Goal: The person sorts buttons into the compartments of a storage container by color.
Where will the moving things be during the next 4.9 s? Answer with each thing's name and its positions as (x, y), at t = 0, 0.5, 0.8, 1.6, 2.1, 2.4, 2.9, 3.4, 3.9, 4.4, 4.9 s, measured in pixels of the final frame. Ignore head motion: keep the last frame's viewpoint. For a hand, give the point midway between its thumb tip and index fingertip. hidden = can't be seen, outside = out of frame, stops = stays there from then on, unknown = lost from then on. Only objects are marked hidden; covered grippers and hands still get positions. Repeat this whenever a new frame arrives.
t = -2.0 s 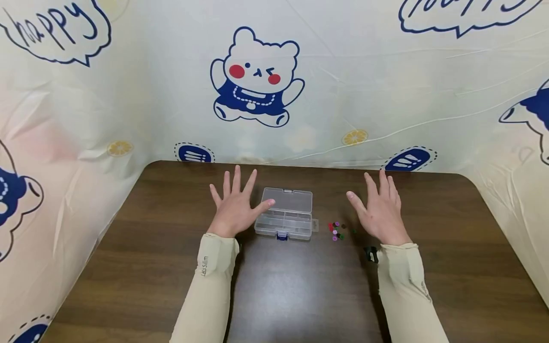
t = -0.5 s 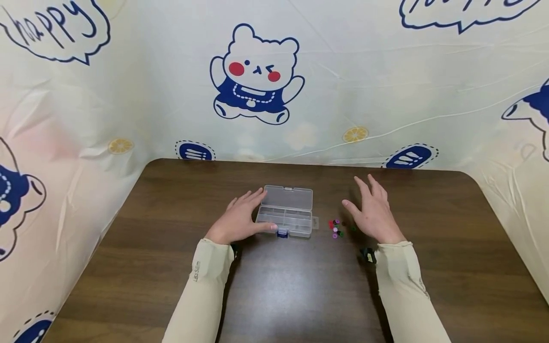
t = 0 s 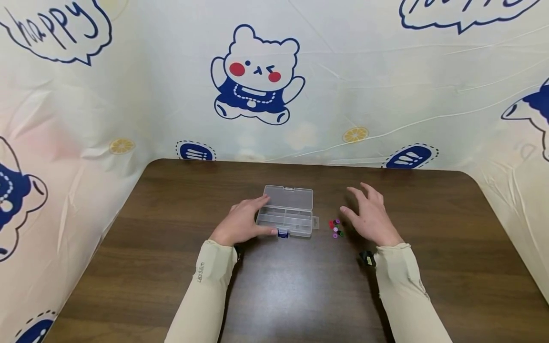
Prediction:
right hand: (338, 199) (333, 211) (331, 215) (329, 221) (330, 222) (330, 222) (331, 223) (332, 223) (332, 222) (331, 220) (328, 218)

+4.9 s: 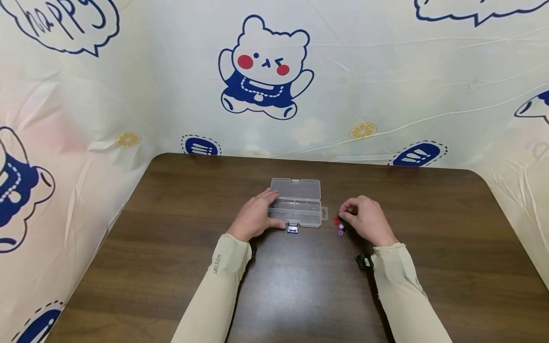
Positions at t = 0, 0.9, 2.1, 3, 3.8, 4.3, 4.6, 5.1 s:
purple button: (340, 212) (328, 209) (315, 207) stops
right hand: (334, 215) (321, 210) (308, 208) (304, 209) (306, 207) (313, 206) (320, 207) (326, 209)

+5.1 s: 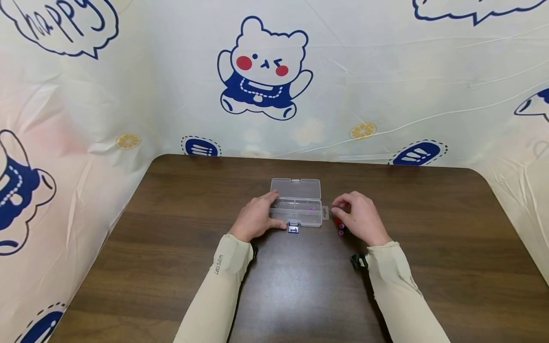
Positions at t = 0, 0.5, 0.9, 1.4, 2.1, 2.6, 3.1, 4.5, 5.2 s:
right hand: (326, 209) (330, 214) (333, 218) (335, 222) (334, 226) (334, 227) (335, 227) (337, 225) (335, 222)

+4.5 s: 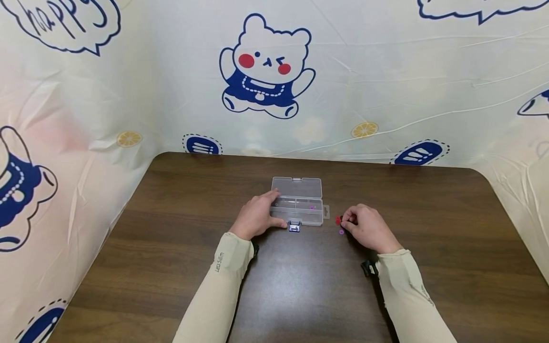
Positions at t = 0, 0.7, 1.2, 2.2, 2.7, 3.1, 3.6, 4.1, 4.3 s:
light purple button: (343, 222) (341, 219) (339, 216) (335, 212) (331, 210) (329, 209) (327, 207) stops
right hand: (338, 225) (336, 221) (333, 219) (329, 214) (325, 212) (322, 211) (321, 209) (318, 208) (317, 207)

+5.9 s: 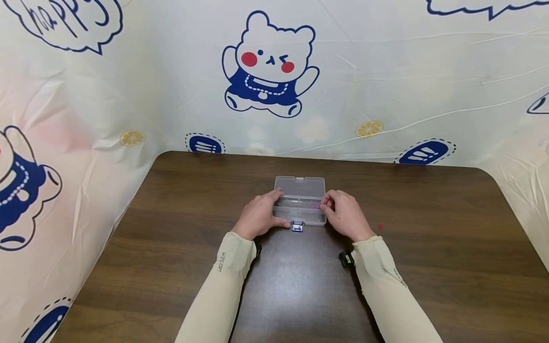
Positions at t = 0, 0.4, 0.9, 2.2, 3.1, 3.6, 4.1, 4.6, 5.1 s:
right hand: (315, 207) (316, 207) (319, 206) (332, 215) (339, 225) (338, 229) stops

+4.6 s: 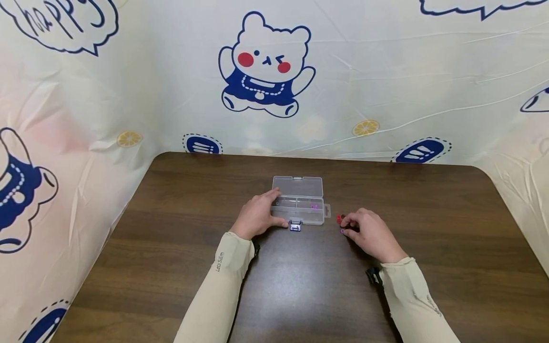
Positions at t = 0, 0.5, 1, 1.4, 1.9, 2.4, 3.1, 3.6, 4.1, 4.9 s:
purple button: (342, 230) (342, 230) (343, 230) (342, 228) (340, 226) (336, 222) (332, 217) (328, 213) (323, 210) (314, 207)
right hand: (336, 230) (337, 231) (337, 231) (337, 230) (334, 227) (330, 223) (326, 218) (322, 215) (316, 212) (308, 208)

